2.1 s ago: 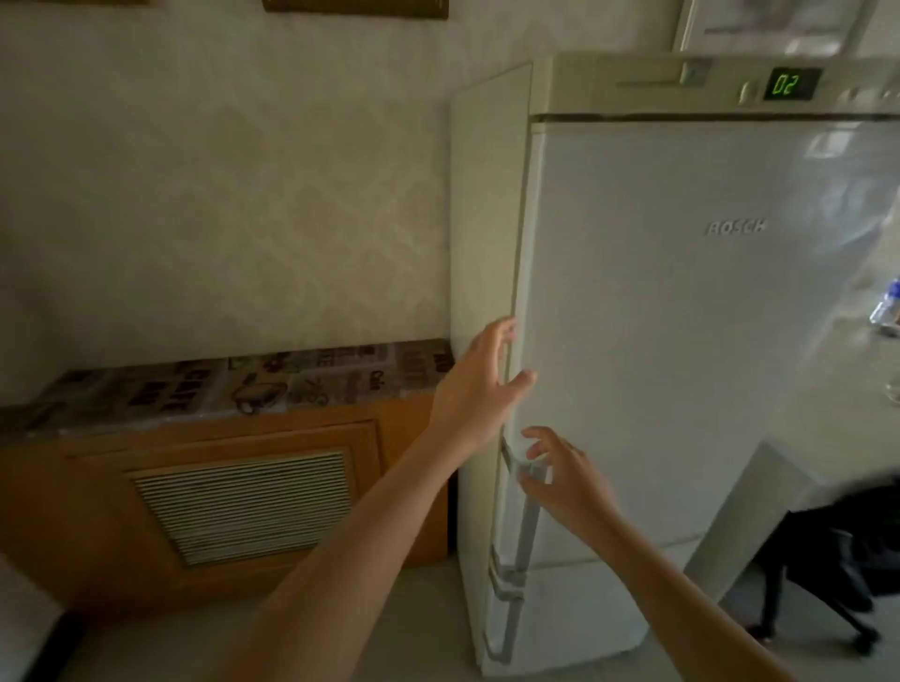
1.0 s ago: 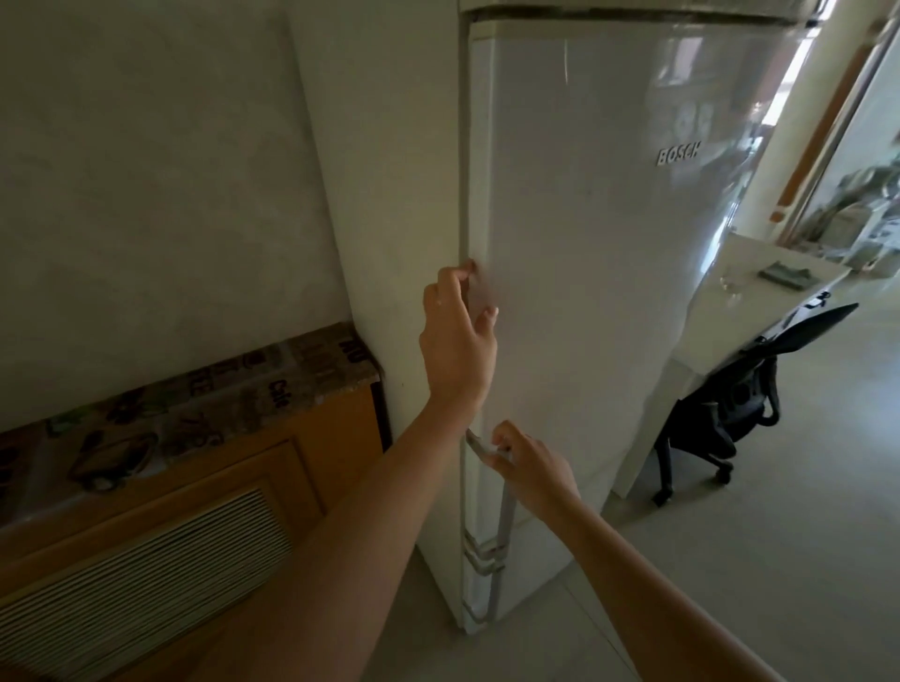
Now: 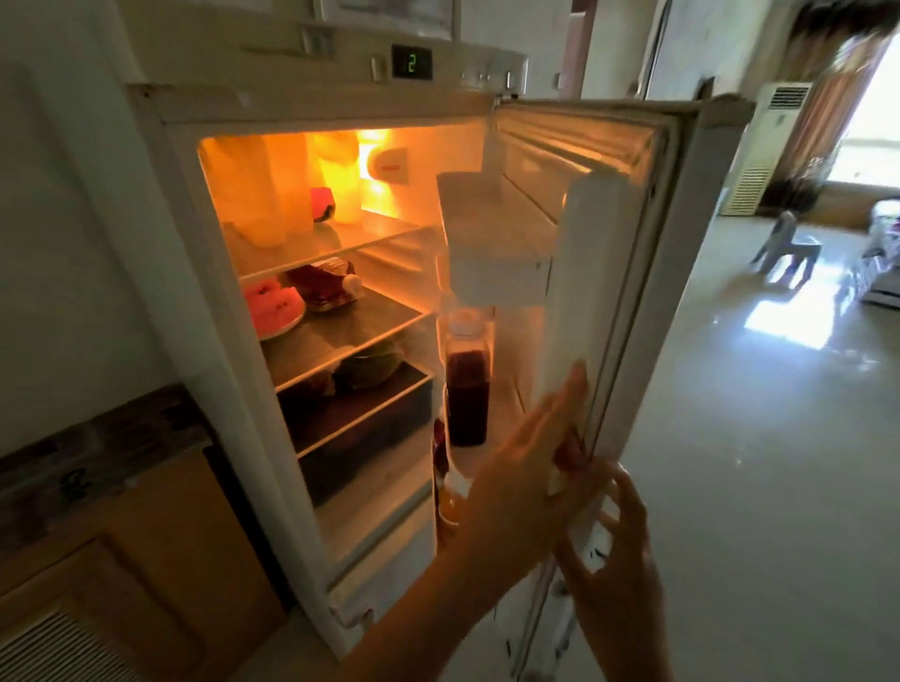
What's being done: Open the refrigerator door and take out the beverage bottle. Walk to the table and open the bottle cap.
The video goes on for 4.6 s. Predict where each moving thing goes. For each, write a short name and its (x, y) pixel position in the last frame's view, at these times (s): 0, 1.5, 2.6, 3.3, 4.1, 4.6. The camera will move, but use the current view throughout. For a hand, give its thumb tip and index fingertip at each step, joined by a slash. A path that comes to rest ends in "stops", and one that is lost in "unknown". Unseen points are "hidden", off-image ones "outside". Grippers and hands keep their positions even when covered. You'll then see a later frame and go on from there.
white refrigerator door: (570, 352) (581, 295) stops
clear bottle of dark red beverage: (467, 387) (814, 508) outside (757, 291) (639, 253) (601, 241)
white bottle cap: (465, 321) (865, 428) outside (758, 259) (635, 234) (604, 215)
left hand: (605, 463)/(585, 373) (878, 589)/(811, 419) outside (792, 295)/(753, 259) (667, 249)/(641, 227) (624, 235)/(603, 213)
right hand: (540, 531)/(607, 457) (833, 500)/(844, 473) outside (829, 271)/(830, 266) (676, 214)/(668, 211) (624, 200)/(608, 202)

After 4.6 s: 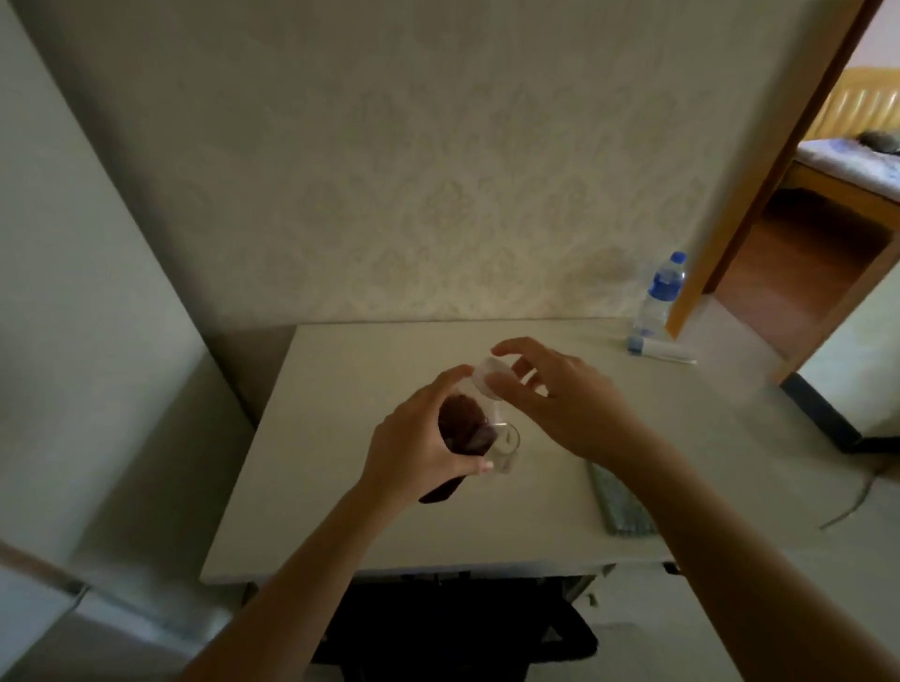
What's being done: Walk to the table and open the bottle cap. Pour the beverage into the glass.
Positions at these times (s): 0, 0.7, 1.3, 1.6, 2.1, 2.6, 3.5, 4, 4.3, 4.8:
clear bottle of dark red beverage: (461, 433) (496, 397) (464, 407) (472, 392) (477, 379) (464, 393) (455, 417) (434, 411) (439, 369) (448, 339)
white bottle cap: (491, 374) (519, 324) (508, 334) (506, 333) (516, 317) (543, 396) hidden hidden (542, 442) (542, 442)
small drinking glass: (502, 447) (502, 447) (502, 447) (502, 447) (502, 447) (502, 447) (499, 446) (500, 420) (508, 368) (521, 344)
left hand: (500, 468)/(471, 369) (523, 415)/(501, 334) (473, 426)/(506, 361) (488, 415)/(503, 340) (507, 406)/(496, 322) (490, 418)/(468, 340) (480, 439)/(454, 385) (457, 436)/(431, 378) (460, 403)/(437, 330) (451, 373)/(462, 298)
right hand: (483, 377)/(485, 349) (497, 330)/(503, 327) (502, 347)/(484, 338) (519, 358)/(478, 302) (507, 334)/(486, 308) (535, 406)/(541, 393) (495, 475)/(509, 427) (484, 443)/(503, 403) (494, 396)/(508, 346) (507, 374)/(518, 315)

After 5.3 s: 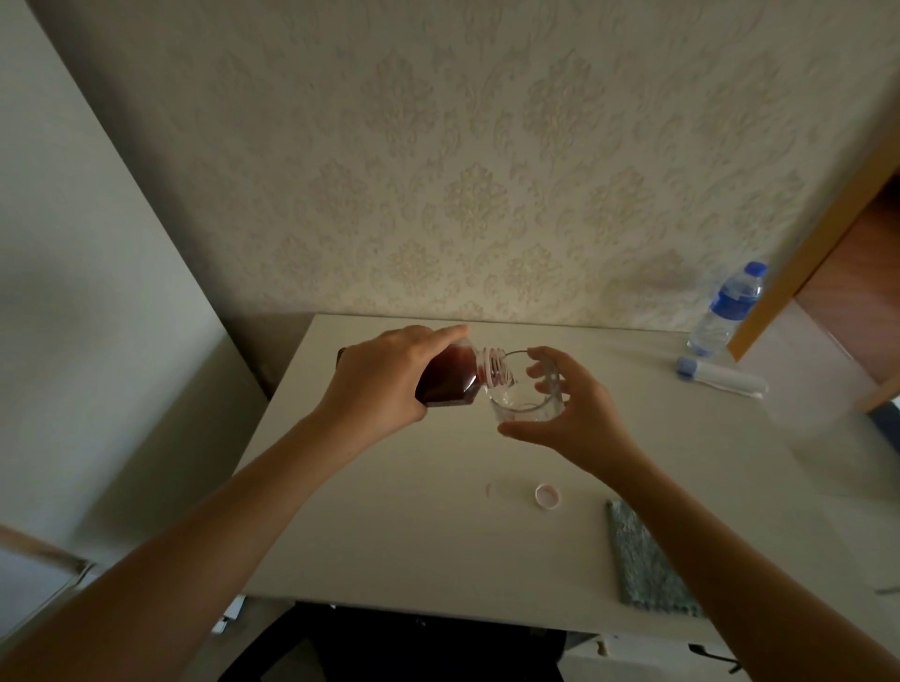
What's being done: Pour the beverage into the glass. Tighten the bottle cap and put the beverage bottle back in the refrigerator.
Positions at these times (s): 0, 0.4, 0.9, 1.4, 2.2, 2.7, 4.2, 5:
clear bottle of dark red beverage: (425, 374) (425, 369) (425, 369) (424, 372) (433, 393) (420, 424) (449, 455) (494, 430)
white bottle cap: (547, 496) (547, 496) (547, 496) (547, 496) (547, 496) hidden (555, 473) (535, 355)
small drinking glass: (526, 388) (525, 389) (526, 392) (522, 395) (514, 387) (508, 433) (507, 479) (507, 479)
left hand: (422, 401)/(462, 321) (413, 390)/(462, 316) (415, 385)/(468, 316) (415, 388)/(467, 318) (462, 427)/(437, 337) (444, 442)/(401, 384) (470, 485)/(439, 417) (530, 460)/(498, 353)
right hand: (498, 432)/(527, 350) (496, 430)/(523, 351) (498, 432)/(523, 354) (495, 435)/(521, 358) (487, 421)/(519, 353) (482, 457)/(514, 413) (541, 476)/(544, 457) (539, 369)/(534, 330)

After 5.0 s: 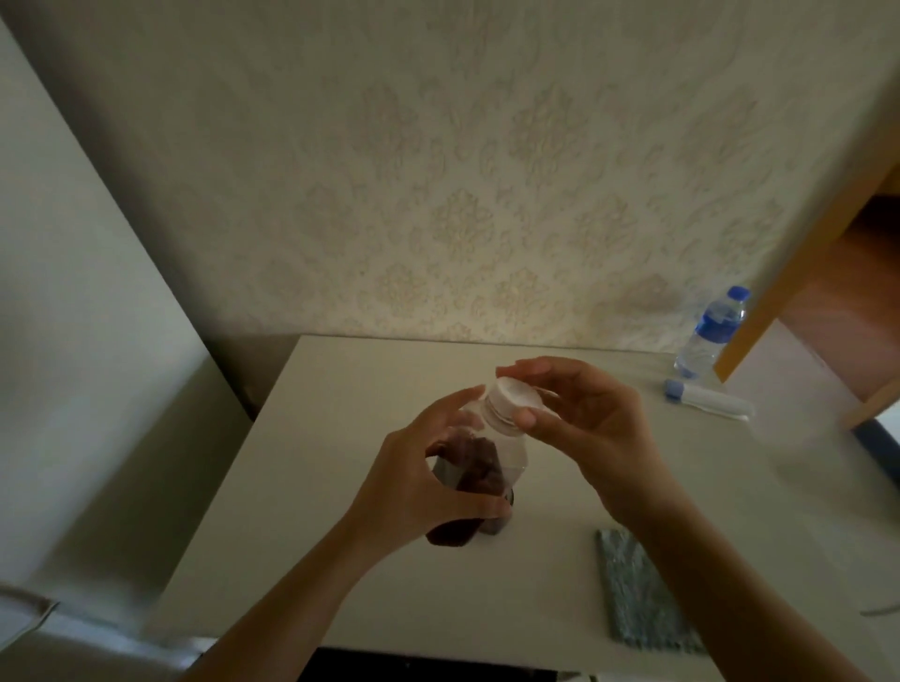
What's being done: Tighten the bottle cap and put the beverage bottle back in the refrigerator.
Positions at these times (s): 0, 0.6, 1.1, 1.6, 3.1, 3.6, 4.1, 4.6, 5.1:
clear bottle of dark red beverage: (475, 471) (467, 492) (456, 483) (455, 498) (87, 570) hidden hidden hidden hidden
white bottle cap: (515, 401) (508, 405) (499, 395) (493, 400) (27, 474) hidden hidden hidden hidden
left hand: (512, 503)/(480, 388) (493, 516)/(496, 395) (492, 505)/(475, 378) (484, 511)/(479, 416) (155, 604)/(41, 465) unknown
right hand: (519, 412)/(515, 369) (514, 428)/(503, 400) (483, 402)/(492, 367) (473, 385)/(475, 395) (290, 506)/(277, 419) outside unknown

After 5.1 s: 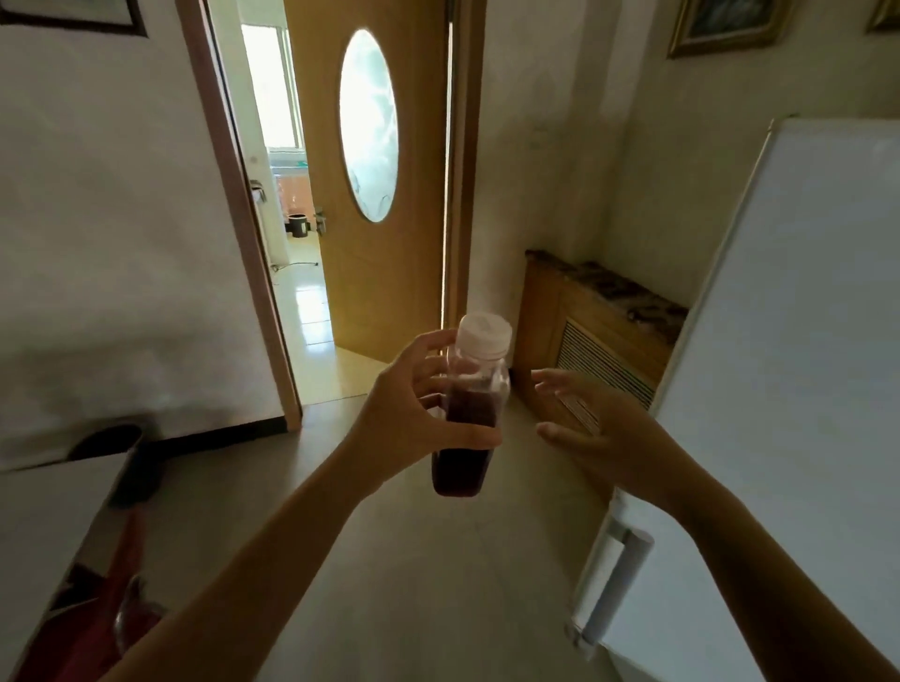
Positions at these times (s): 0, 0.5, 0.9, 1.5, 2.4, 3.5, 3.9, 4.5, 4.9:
white refrigerator door: (795, 422) (795, 422) outside outside (850, 435) (801, 383) (859, 359) (871, 335) (843, 318)
clear bottle of dark red beverage: (470, 415) (538, 307) (613, 291) (733, 358) (752, 366) hidden hidden hidden hidden
white bottle cap: (484, 335) (559, 257) (642, 247) (799, 317) (820, 340) hidden hidden hidden hidden
left hand: (493, 423)/(467, 338) (541, 324)/(558, 262) (614, 304)/(646, 257) (713, 358)/(801, 334) (788, 354)/(834, 327) (703, 266)/(741, 194) (744, 296)/(772, 234) (772, 288)/(797, 235) (767, 286)/(790, 234)
right hand: (533, 426)/(528, 372) (567, 317)/(589, 299) (594, 318)/(632, 281) (637, 328)/(683, 318) (649, 341)/(694, 322) (613, 457)/(667, 474) (673, 411)/(671, 404) (700, 400)/(695, 400) (699, 397)/(698, 399)

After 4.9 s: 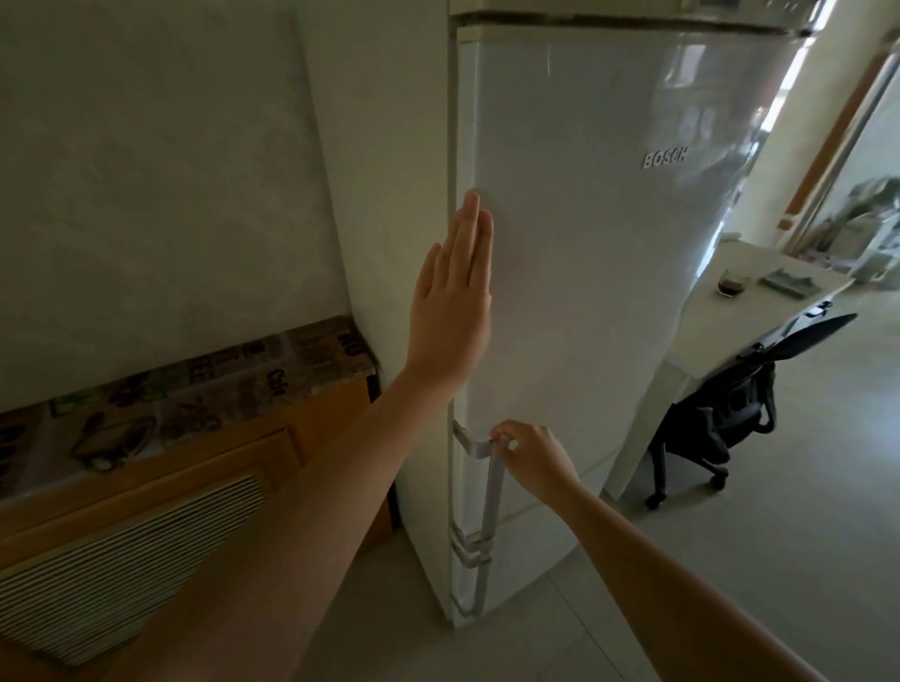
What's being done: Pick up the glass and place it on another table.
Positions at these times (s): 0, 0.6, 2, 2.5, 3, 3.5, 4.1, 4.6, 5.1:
white refrigerator door: (591, 274) (634, 296) stops
small drinking glass: (731, 284) (731, 284) (731, 284) (731, 284) (731, 284) (730, 284) (737, 281) (771, 245) (873, 247)
left hand: (485, 292)/(474, 218) (756, 374)/(755, 353) outside (854, 255)/(836, 238) (780, 270)/(759, 262) (758, 283)/(738, 278) (758, 278)/(739, 273) (791, 256)/(772, 248) outside
right hand: (501, 441)/(492, 443) (899, 504)/(878, 462) outside outside (791, 262)/(768, 249) (750, 286)/(725, 267) (756, 279)/(734, 269) (796, 244)/(769, 230) outside/(892, 233)

